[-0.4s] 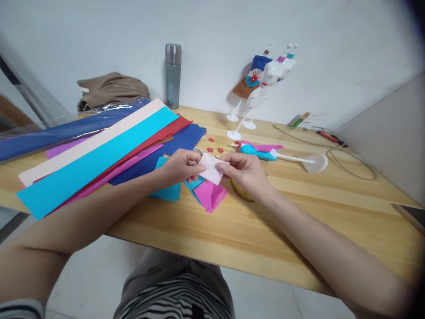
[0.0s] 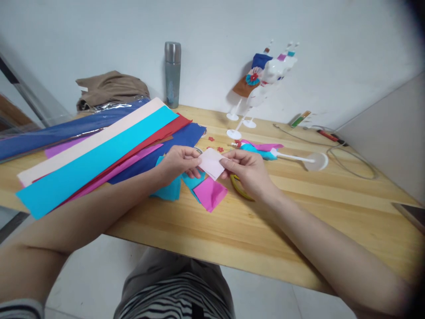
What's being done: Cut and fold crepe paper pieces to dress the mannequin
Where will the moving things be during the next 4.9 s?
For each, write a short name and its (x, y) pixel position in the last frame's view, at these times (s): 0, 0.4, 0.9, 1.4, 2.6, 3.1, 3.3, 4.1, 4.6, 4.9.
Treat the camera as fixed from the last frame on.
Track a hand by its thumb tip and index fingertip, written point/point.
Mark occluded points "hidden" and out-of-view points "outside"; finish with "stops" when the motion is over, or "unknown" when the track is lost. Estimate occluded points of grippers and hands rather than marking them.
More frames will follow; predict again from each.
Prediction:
pale pink crepe paper piece: (212, 164) (213, 168) (215, 178) (214, 177) (214, 176) (214, 175) (215, 176) (208, 162) (210, 173) (207, 167)
left hand: (205, 163)/(203, 163) (204, 154)/(205, 154) (220, 173)/(207, 181) (223, 172)/(204, 181) (214, 169)/(204, 184) (206, 172)/(202, 184) (208, 173)/(206, 182) (211, 155)/(210, 173) (212, 172)/(205, 174) (210, 177)/(206, 178)
right hand: (216, 161)/(220, 162) (223, 165)/(223, 163) (220, 169)/(219, 170) (217, 167)/(219, 169) (213, 162)/(217, 172) (210, 169)/(213, 171) (210, 170)/(215, 173) (220, 167)/(211, 163) (219, 163)/(215, 152) (212, 167)/(211, 156)

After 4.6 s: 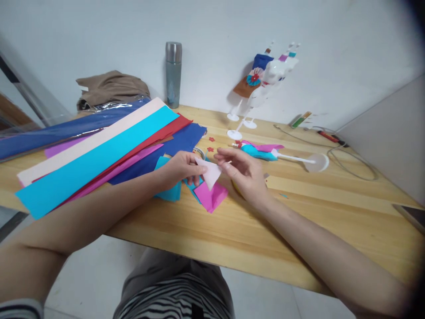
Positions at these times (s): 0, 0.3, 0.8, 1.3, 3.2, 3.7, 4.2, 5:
pale pink crepe paper piece: (211, 174) (208, 168) (212, 178) (207, 163) (216, 159) (216, 157) (217, 156) (213, 166)
left hand: (212, 173)/(205, 175) (211, 177)/(207, 179) (208, 175)/(199, 181) (204, 151)/(191, 164) unknown
right hand: (220, 164)/(216, 153) (213, 167)/(212, 157) (212, 167)/(214, 167) (217, 160)/(222, 166) (217, 160)/(226, 164) (218, 158)/(227, 166) (221, 153)/(229, 167) (212, 167)/(216, 166)

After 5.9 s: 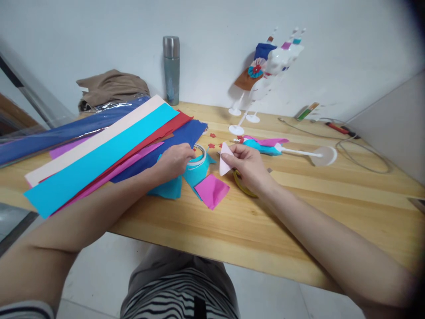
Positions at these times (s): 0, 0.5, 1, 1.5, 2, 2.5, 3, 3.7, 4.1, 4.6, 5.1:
pale pink crepe paper piece: (224, 160) (219, 167) (215, 172) (225, 170) (245, 167) (238, 168) (239, 168) (240, 170) (245, 168) (234, 159) (219, 176)
thin white tape roll: (196, 155) (199, 148) (203, 140) (209, 146) (216, 158) (216, 158) (216, 157) (214, 159) (215, 158) (212, 155) (210, 147)
right hand: (217, 155)/(226, 158) (213, 162)/(219, 164) (210, 164)/(215, 173) (216, 160)/(223, 170) (229, 155)/(238, 166) (223, 156)/(236, 168) (223, 156)/(237, 167) (224, 158)/(240, 169) (227, 157)/(242, 167) (229, 149)/(234, 158) (210, 168)/(220, 180)

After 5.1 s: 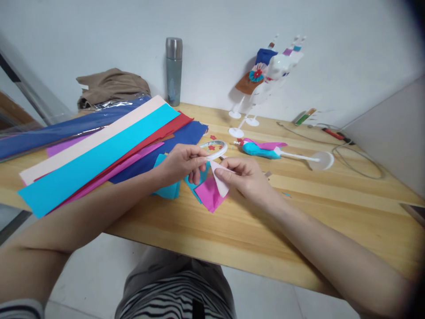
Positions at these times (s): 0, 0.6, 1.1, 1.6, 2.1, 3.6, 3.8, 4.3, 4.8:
thin white tape roll: (212, 150) (214, 153) (217, 155) (216, 152) (216, 155) (217, 157) (216, 158) (214, 158) (216, 161)
left hand: (207, 160)/(204, 168) (211, 166)/(207, 173) (217, 170)/(210, 176) (210, 174)/(207, 178) (209, 178)/(208, 179) (214, 167)/(206, 179) (219, 166)/(205, 179) (214, 169)/(205, 181) (210, 165)/(204, 179)

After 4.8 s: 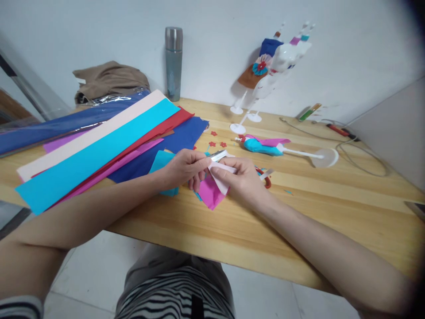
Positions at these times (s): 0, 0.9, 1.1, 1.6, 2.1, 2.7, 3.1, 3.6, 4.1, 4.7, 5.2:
pale pink crepe paper piece: (222, 179) (217, 171) (217, 173) (218, 184) (216, 187) (221, 187) (220, 184) (216, 187) (214, 172) (214, 173) (213, 163)
thin white tape roll: (216, 157) (218, 152) (219, 154) (224, 164) (223, 170) (223, 167) (225, 167) (222, 172) (220, 154) (223, 156) (218, 147)
left hand: (211, 162)/(204, 176) (217, 152)/(204, 171) (218, 157)/(204, 173) (219, 168)/(203, 179) (218, 174)/(205, 185) (219, 173)/(209, 184) (220, 168)/(206, 179) (211, 175)/(199, 186) (208, 156)/(199, 169) (211, 158)/(202, 172) (206, 148)/(200, 164)
right hand: (207, 170)/(218, 181) (216, 157)/(225, 174) (223, 148)/(236, 166) (233, 149)/(231, 172) (205, 176)/(218, 178) (216, 173)/(223, 175) (214, 174)/(222, 175) (210, 177)/(217, 179) unknown

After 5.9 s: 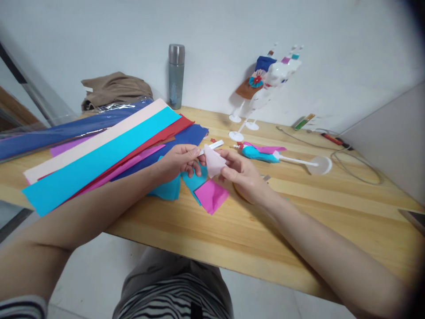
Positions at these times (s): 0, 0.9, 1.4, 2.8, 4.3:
pale pink crepe paper piece: (214, 162) (214, 168) (203, 157) (190, 163) (220, 163)
thin white tape roll: (212, 147) (211, 150) (201, 142) (186, 151) (221, 151)
magenta crepe paper square: (212, 196) (212, 196) (212, 196) (207, 186) (207, 186)
left hand: (208, 151)/(201, 161) (210, 156)/(202, 166) (198, 148)/(192, 157) (186, 145)/(187, 148) (207, 164)/(210, 154)
right hand: (219, 169)/(213, 158) (221, 159)/(222, 172) (216, 165)/(219, 172) (214, 179)/(222, 182) (236, 148)/(234, 161)

